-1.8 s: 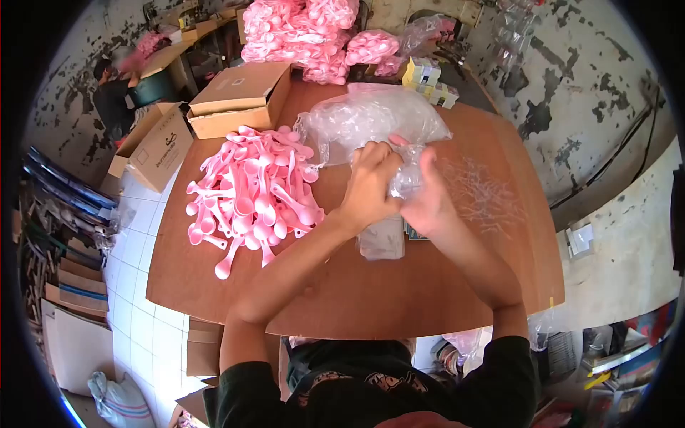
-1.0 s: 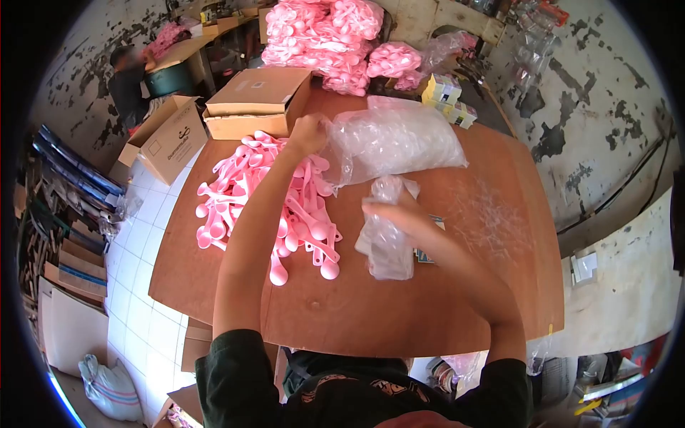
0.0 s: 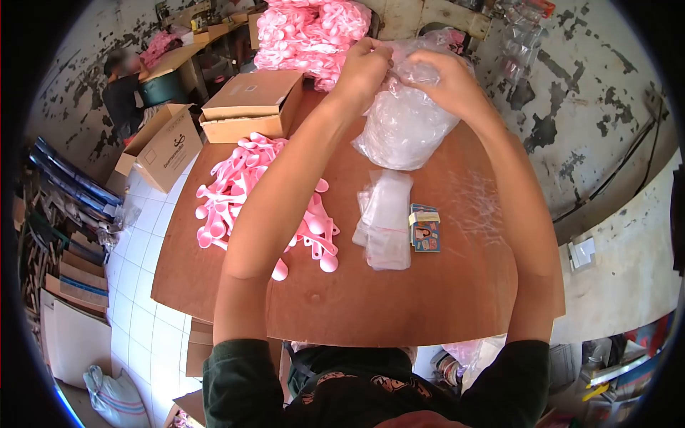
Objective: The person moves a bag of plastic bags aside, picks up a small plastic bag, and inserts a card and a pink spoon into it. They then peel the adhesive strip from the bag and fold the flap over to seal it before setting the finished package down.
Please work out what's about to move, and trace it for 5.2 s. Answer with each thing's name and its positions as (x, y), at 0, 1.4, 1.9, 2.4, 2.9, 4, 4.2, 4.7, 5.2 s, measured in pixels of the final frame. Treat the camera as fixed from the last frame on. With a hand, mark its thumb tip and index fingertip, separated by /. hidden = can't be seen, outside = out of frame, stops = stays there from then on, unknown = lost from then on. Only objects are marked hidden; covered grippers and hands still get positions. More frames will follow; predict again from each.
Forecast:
large clear bag stuffed with plastic: (407, 116) (407, 120) (428, 116) (437, 121) (408, 98) (536, 103) (532, 107) (493, 94) (487, 96)
left hand: (389, 50)/(391, 52) (393, 108)/(387, 66) (424, 125)/(400, 84) (424, 124)/(404, 95) (403, 98)/(382, 86) (458, 119)/(448, 82) (420, 184)/(436, 146) (398, 216)/(418, 192) (412, 224)/(427, 204)
right hand: (407, 75)/(414, 56) (398, 79)/(393, 84) (404, 83)/(399, 89) unknown

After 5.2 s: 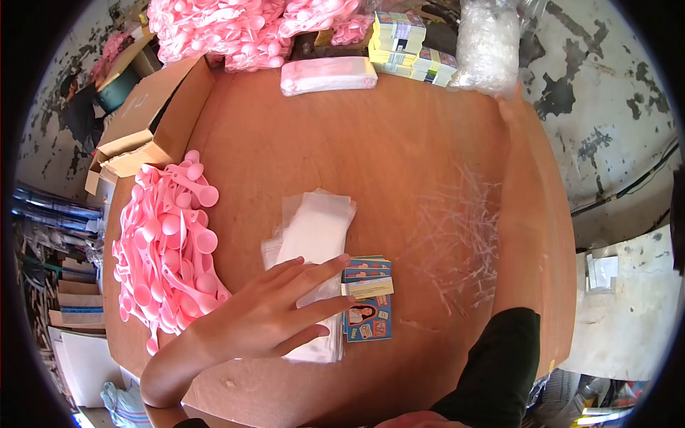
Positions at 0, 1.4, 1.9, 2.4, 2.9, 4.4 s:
small clear self-seal bag: hidden (268, 345) (278, 346) (247, 390) (236, 380) (219, 291)
blue printed card with yellow back: (368, 312) (368, 312) (368, 312) (368, 312) (357, 319) (313, 319)
left hand: (322, 337)/(350, 306) (220, 397)/(220, 387) outside/(241, 418) (240, 379)/(255, 365) (230, 383)/(239, 345) (231, 300)/(231, 266)
right hand: (502, 96)/(520, 86) (300, 359)/(295, 346) (286, 338)/(286, 336) (266, 409)/(258, 402) (352, 359)/(347, 350) (313, 356)/(332, 332)

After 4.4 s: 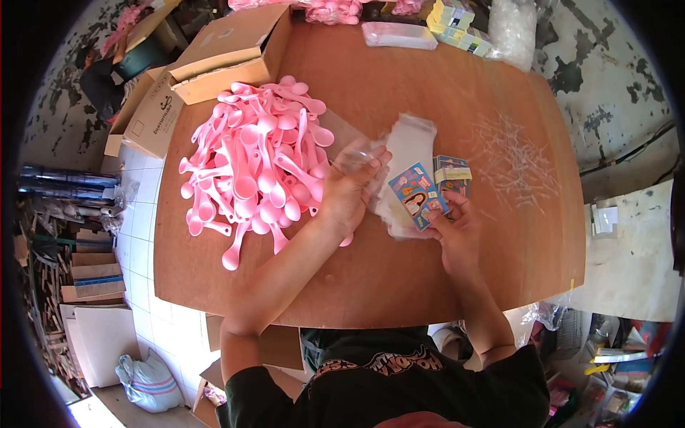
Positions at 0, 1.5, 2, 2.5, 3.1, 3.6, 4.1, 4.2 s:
small clear self-seal bag: (359, 160) (417, 208) (384, 252) (349, 258) (302, 261) (330, 255) (348, 250) (356, 247)
blue printed card with yellow back: (418, 196) (419, 201) (385, 255) (340, 257) (275, 254) (306, 251) (327, 244) (334, 241)
pink plastic spoon: (326, 203) (326, 203) (326, 203) (326, 203) (343, 220) (401, 290) (414, 284) (408, 287)
left hand: (377, 162)/(367, 143) (419, 214)/(420, 195) (386, 239)/(388, 215) (347, 247)/(363, 225) (262, 233)/(284, 219) (280, 229)/(308, 219) (300, 222)/(331, 211) (306, 218)/(337, 208)
right hand: (434, 212)/(443, 195) (424, 223)/(430, 206) (403, 259)/(396, 259) (385, 278)/(385, 273) (357, 230)/(350, 221) (431, 307)/(426, 308) (441, 291)/(440, 288) (434, 292)/(430, 290)

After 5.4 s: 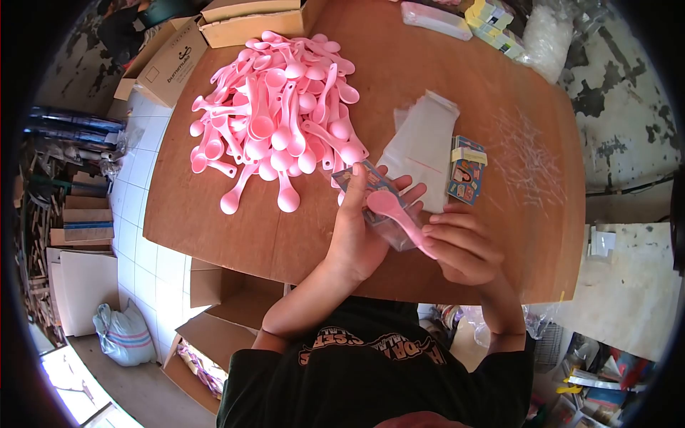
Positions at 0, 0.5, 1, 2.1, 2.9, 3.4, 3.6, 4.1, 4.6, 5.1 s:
small clear self-seal bag: (383, 209) (423, 183) (397, 237) (389, 228) (408, 194) (397, 199) (394, 196) (394, 227) (389, 230) (138, 290)
blue printed card with yellow back: (366, 193) (430, 205) (408, 269) (414, 256) (447, 229) (410, 231) (404, 228) (406, 246) (403, 250) (139, 291)
pink plastic spoon: (400, 219) (445, 198) hidden (404, 231) (436, 204) (401, 192) (393, 190) (391, 202) (390, 204) hidden
thin clear adhesive backing strip: hidden (441, 173) (428, 212) (508, 109) hidden hidden hidden hidden hidden hidden
left hand: (354, 164)/(387, 171) (424, 212)/(397, 155) (423, 221)/(435, 209) (410, 223)/(419, 187) (420, 220)/(406, 159) (412, 208)/(410, 176) (406, 198)/(406, 172) (377, 197)/(390, 186) (375, 205)/(384, 196) (123, 294)/(106, 296)
right hand: (432, 241)/(427, 243) (460, 185)/(458, 166) (444, 226)/(446, 214) (510, 105)/(510, 102) (471, 205)/(477, 192) (453, 199)/(445, 189) (436, 194)/(428, 183) (438, 199)/(429, 192) (433, 220)/(431, 210) (475, 224)/(482, 180)

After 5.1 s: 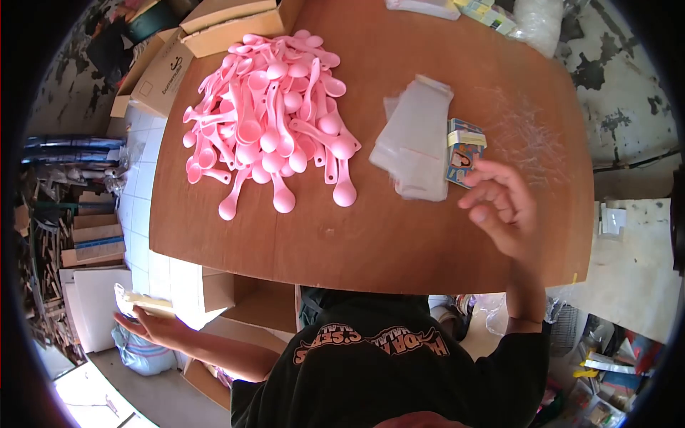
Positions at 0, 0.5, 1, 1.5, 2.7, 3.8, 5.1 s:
small clear self-seal bag: (144, 303) (278, 213) (425, 136) (427, 140) (374, 129) (362, 168) (378, 209)
blue printed card with yellow back: (463, 158) (463, 158) hidden hidden (454, 189) (389, 209) (382, 214)
left hand: (133, 308)/(118, 311) (278, 252)/(278, 255) (199, 283)/(194, 288) (369, 182)/(372, 147) (396, 140)/(392, 122) (387, 189)/(365, 146) (370, 192)/(381, 169)
right hand: (472, 213)/(477, 165) (467, 197)/(466, 176) (427, 155)/(432, 151) (434, 146)/(433, 150) (478, 207)/(474, 197) (407, 238)/(411, 225) (411, 229)/(404, 222)

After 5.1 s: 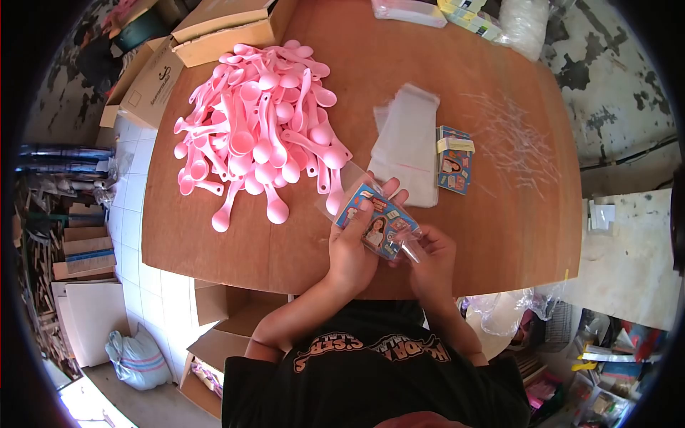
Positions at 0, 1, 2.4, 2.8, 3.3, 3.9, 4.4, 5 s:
small clear self-seal bag: (372, 217) (295, 228) (358, 217) (415, 181) (398, 223) (415, 239) (390, 217) (387, 220)
blue printed card with yellow back: (377, 221) (265, 215) (331, 198) (369, 166) (394, 252) hidden hidden hidden
pink plastic spoon: (314, 147) (299, 146) (375, 250) (429, 190) hidden hidden hidden hidden
thin clear adhesive backing strip: hidden hidden hidden hidden (399, 191) (422, 209) (495, 90) hidden
left hand: (365, 201)/(374, 178) (257, 204)/(276, 190) (320, 176)/(341, 172) (308, 191)/(322, 163) (403, 217)/(403, 182) (408, 235)/(419, 204) (382, 216)/(381, 188) (385, 209)/(385, 199)
right hand: (404, 235)/(397, 229) (319, 160)/(318, 150) (405, 260)/(399, 266) (459, 200)/(456, 182) (422, 205)/(414, 193) (439, 213)/(437, 205) (499, 83)/(495, 85) (478, 129)/(469, 110)

